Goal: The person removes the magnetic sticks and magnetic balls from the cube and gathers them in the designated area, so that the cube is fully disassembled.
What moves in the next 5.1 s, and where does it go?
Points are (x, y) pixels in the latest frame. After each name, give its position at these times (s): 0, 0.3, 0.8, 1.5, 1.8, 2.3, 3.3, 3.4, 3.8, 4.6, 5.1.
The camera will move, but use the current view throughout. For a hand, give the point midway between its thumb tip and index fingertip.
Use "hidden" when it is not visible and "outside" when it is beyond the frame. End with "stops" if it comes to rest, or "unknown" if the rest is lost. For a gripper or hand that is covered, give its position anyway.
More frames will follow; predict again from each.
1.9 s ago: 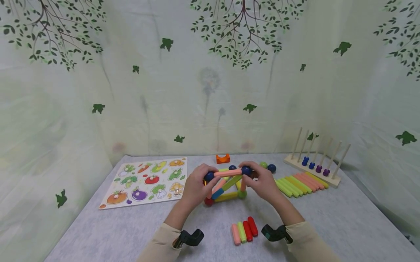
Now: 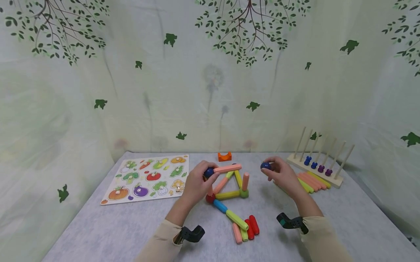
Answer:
dark blue magnetic ball: (266, 167) (272, 177) (274, 173) (280, 167) (278, 165) stops
long pink magnetic stick: (227, 168) (227, 168) (227, 168) (227, 168) (227, 168) (227, 168) (228, 170) (229, 173) (232, 176) (270, 172) (277, 181)
right hand: (256, 166) (262, 178) (266, 173) (274, 167) (273, 165) (266, 162) (233, 173) (233, 176) (237, 177) (260, 161) (265, 171)

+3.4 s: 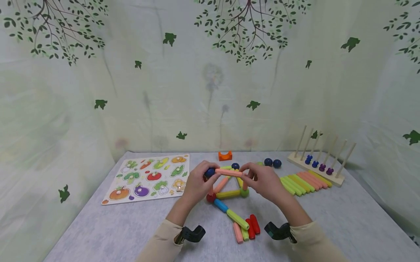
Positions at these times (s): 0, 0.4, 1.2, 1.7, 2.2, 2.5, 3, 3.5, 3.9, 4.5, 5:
long pink magnetic stick: (229, 172) (233, 176) (271, 171) (278, 180) (280, 187) stops
left hand: (214, 170) (213, 170) (213, 170) (212, 169) (207, 164) (208, 166) stops
right hand: (233, 175) (238, 176) (260, 160) (266, 170) (264, 176) (264, 178) (265, 180) (267, 179) (259, 178) (231, 206) (227, 216)

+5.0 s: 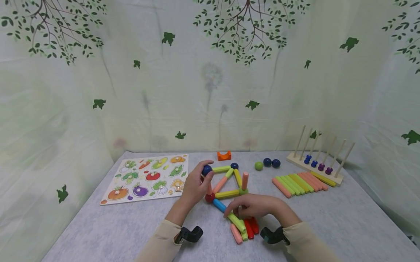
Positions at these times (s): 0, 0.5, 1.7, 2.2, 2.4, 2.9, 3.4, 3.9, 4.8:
long lime green magnetic stick: (236, 221) (237, 219) (266, 190) (272, 186) (273, 186) (274, 187) stops
long pink magnetic stick: (245, 181) (245, 181) (245, 181) (245, 181) (245, 181) (245, 181) (245, 181) (245, 180) (254, 179)
right hand: (226, 216) (225, 217) (254, 190) (258, 180) (258, 180) (261, 181) (253, 176) (237, 180) (244, 178)

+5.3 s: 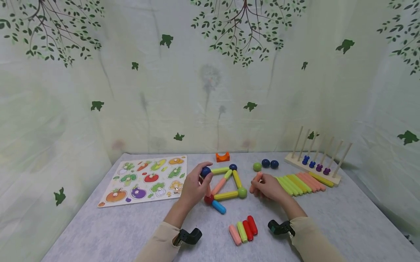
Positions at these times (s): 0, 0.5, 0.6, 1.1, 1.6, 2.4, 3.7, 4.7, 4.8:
long pink magnetic stick: (256, 182) (266, 182) (266, 183) (267, 189) stops
short blue magnetic stick: (219, 207) (219, 207) (219, 207) (219, 207) (219, 207) (219, 207) (222, 210) (253, 205) (260, 215)
right hand: (247, 183) (254, 176) (254, 177) (254, 186) (253, 183) (221, 201) (220, 218) (242, 208) (246, 211)

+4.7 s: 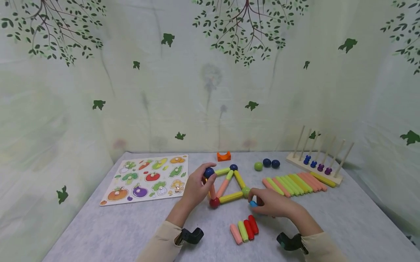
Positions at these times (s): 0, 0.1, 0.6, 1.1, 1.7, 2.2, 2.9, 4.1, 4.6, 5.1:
short blue magnetic stick: (254, 205) (261, 214) (259, 225) stops
dark blue magnetic ball: (209, 172) (209, 173) (208, 174) (209, 173) (216, 176) (221, 176) (238, 175) (238, 175) (250, 170) (247, 168)
long pink magnetic stick: (212, 191) (212, 191) (212, 191) (212, 191) (220, 191) (222, 191) (244, 183) stops
left hand: (210, 170) (210, 170) (211, 170) (211, 170) (220, 175) (222, 175) (209, 178) (210, 193) stops
right hand: (243, 207) (246, 210) (246, 213) (238, 193) (237, 183) (229, 188) (227, 196) (240, 164) (236, 172) (235, 168)

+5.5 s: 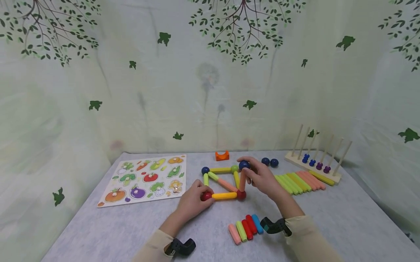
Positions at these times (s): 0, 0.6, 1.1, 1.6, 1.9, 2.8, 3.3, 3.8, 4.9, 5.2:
dark blue magnetic ball: (244, 166) (243, 166) (253, 159) (280, 159) (282, 165) (272, 155) stops
long pink magnetic stick: (243, 182) (243, 182) (243, 182) (243, 182) (243, 182) (243, 182) (243, 182) (250, 186) (260, 186) (260, 190)
right hand: (233, 164) (234, 164) (247, 156) (272, 159) (276, 165) (265, 159) (238, 178) (242, 185) (254, 188) (253, 193)

